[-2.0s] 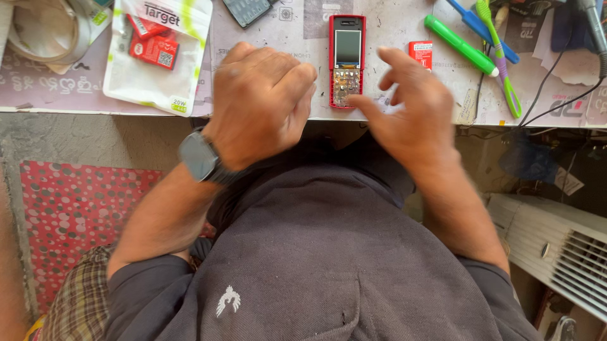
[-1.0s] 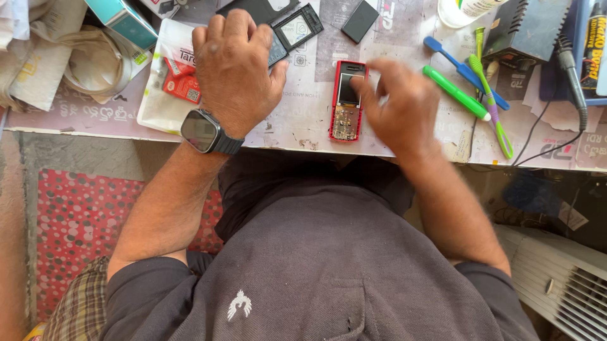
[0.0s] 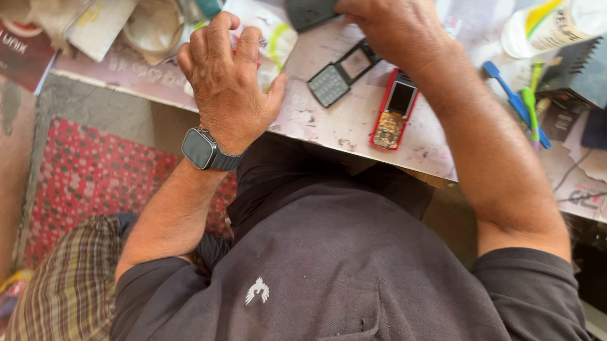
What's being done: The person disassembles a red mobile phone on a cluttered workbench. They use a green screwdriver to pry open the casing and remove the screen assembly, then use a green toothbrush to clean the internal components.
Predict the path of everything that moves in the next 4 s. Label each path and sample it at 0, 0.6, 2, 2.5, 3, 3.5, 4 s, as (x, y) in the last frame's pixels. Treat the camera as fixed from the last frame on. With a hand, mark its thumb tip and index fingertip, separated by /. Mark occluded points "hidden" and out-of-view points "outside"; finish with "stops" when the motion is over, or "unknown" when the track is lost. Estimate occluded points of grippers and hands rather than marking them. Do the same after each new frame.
black phone back cover: (311, 11) (323, 24) (314, 13) stops
red phone battery: (463, 115) (463, 115) (463, 115) (463, 115) (463, 115) (469, 105) (407, 39)
left hand: (281, 78)/(255, 42) (256, 86)/(201, 43) (357, 88)/(350, 50) (351, 69)/(350, 47) (360, 75)/(354, 35) (345, 64)/(336, 41) (250, 84)/(207, 41)
right hand: (351, 15)/(347, 14) (360, 18)/(354, 19) (397, 39)/(386, 33) unknown

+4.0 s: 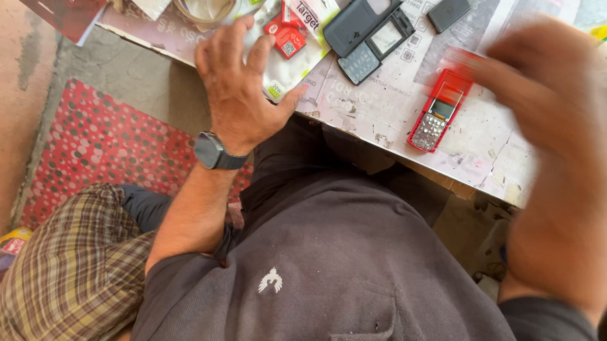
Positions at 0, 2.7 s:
red phone battery: (461, 64) (315, 6)
left hand: (298, 87)/(268, 38) (437, 126)/(441, 94)

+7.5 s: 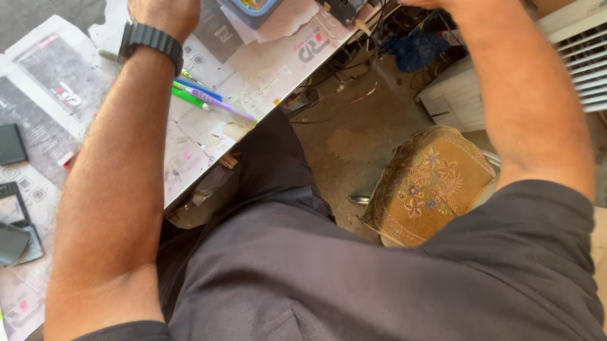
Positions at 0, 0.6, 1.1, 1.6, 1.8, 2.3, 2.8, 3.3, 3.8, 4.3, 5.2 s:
red mobile phone body: (68, 161) (68, 161) (68, 161) (68, 161) (68, 161) (68, 161) (68, 161) (117, 174) (141, 157) stops
green utility knife: (186, 97) (186, 97) (186, 97) (175, 75) (187, 71) (214, 63) (217, 77) (149, 91) stops
blue toothbrush: (194, 88) (194, 88) (194, 88) (182, 68) (188, 67) (206, 63) (224, 59) (168, 81) stops
green and purple toothbrush: (211, 100) (211, 100) (211, 100) (235, 93) (242, 91) (259, 87) (228, 97) (176, 115) stops

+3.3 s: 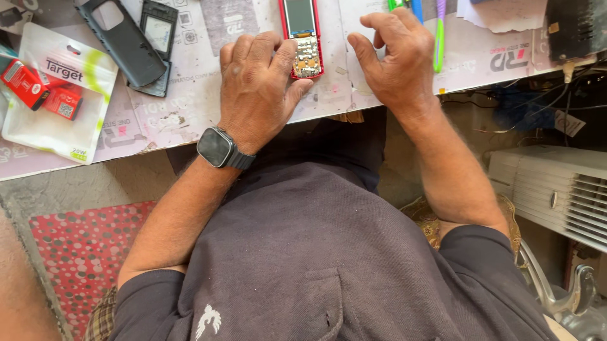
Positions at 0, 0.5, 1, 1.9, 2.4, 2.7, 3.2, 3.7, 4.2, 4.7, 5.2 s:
left hand: (310, 85)/(293, 42) (301, 95)/(283, 61) (307, 101)/(290, 67) (276, 93)/(258, 113) (287, 92)/(264, 107) (306, 170)/(297, 170) (296, 158)/(289, 156) (284, 150)/(277, 148) (286, 161)/(282, 157) (279, 33)/outside (241, 23)/(234, 0)
right hand: (354, 36)/(367, 23) (363, 35)/(367, 34) (336, 56)/(337, 49) (340, 35)/(341, 21) (345, 13)/(349, 7) (355, 5)/(360, 4) (338, 21)/(344, 17) (352, 53)/(358, 51) (341, 21)/(348, 21) outside (365, 2)/outside

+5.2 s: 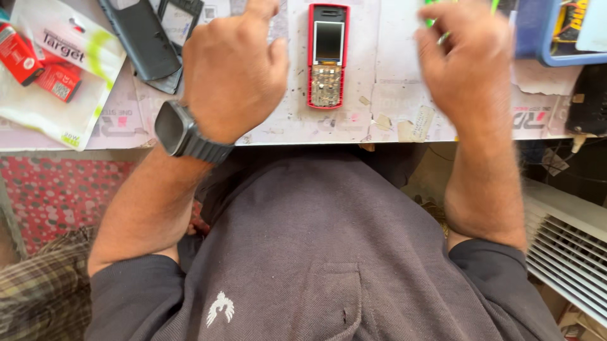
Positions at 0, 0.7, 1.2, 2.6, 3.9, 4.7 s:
red mobile phone body: (327, 57) (338, 24) (324, 27) outside (293, 9) (298, 11)
black phone battery: outside outside outside (362, 23) (307, 21) (308, 21)
left hand: (277, 37)/(273, 10) (349, 34)/(316, 11) (332, 35)/(311, 21) outside outside outside
right hand: (418, 29)/(424, 17) (328, 50)/outside (369, 38)/outside (380, 22)/outside (327, 4)/outside (330, 5)/outside

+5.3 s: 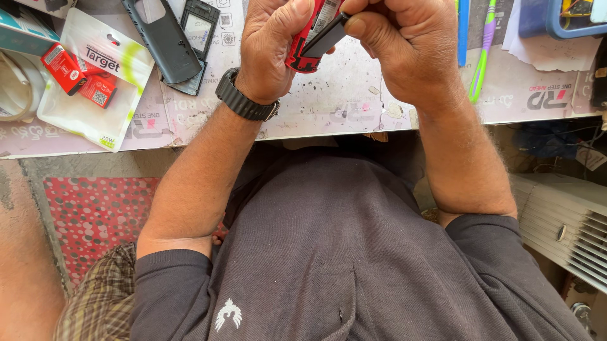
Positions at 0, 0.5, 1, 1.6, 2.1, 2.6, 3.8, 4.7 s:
red mobile phone body: (316, 26) (312, 28) (327, 3) outside (340, 18) (343, 18) (350, 21) (352, 22)
left hand: (298, 4)/(324, 5) (299, 1)/(326, 5) outside (332, 1)/outside (330, 15)/outside (334, 16)/outside (338, 33)/outside (337, 40)/outside
right hand: (348, 23)/(350, 16) (331, 20)/(344, 9) (330, 13)/(347, 4) (325, 45)/outside (361, 30)/(350, 7) (362, 36)/(358, 23) (369, 40)/(364, 23) (367, 40)/(362, 26)

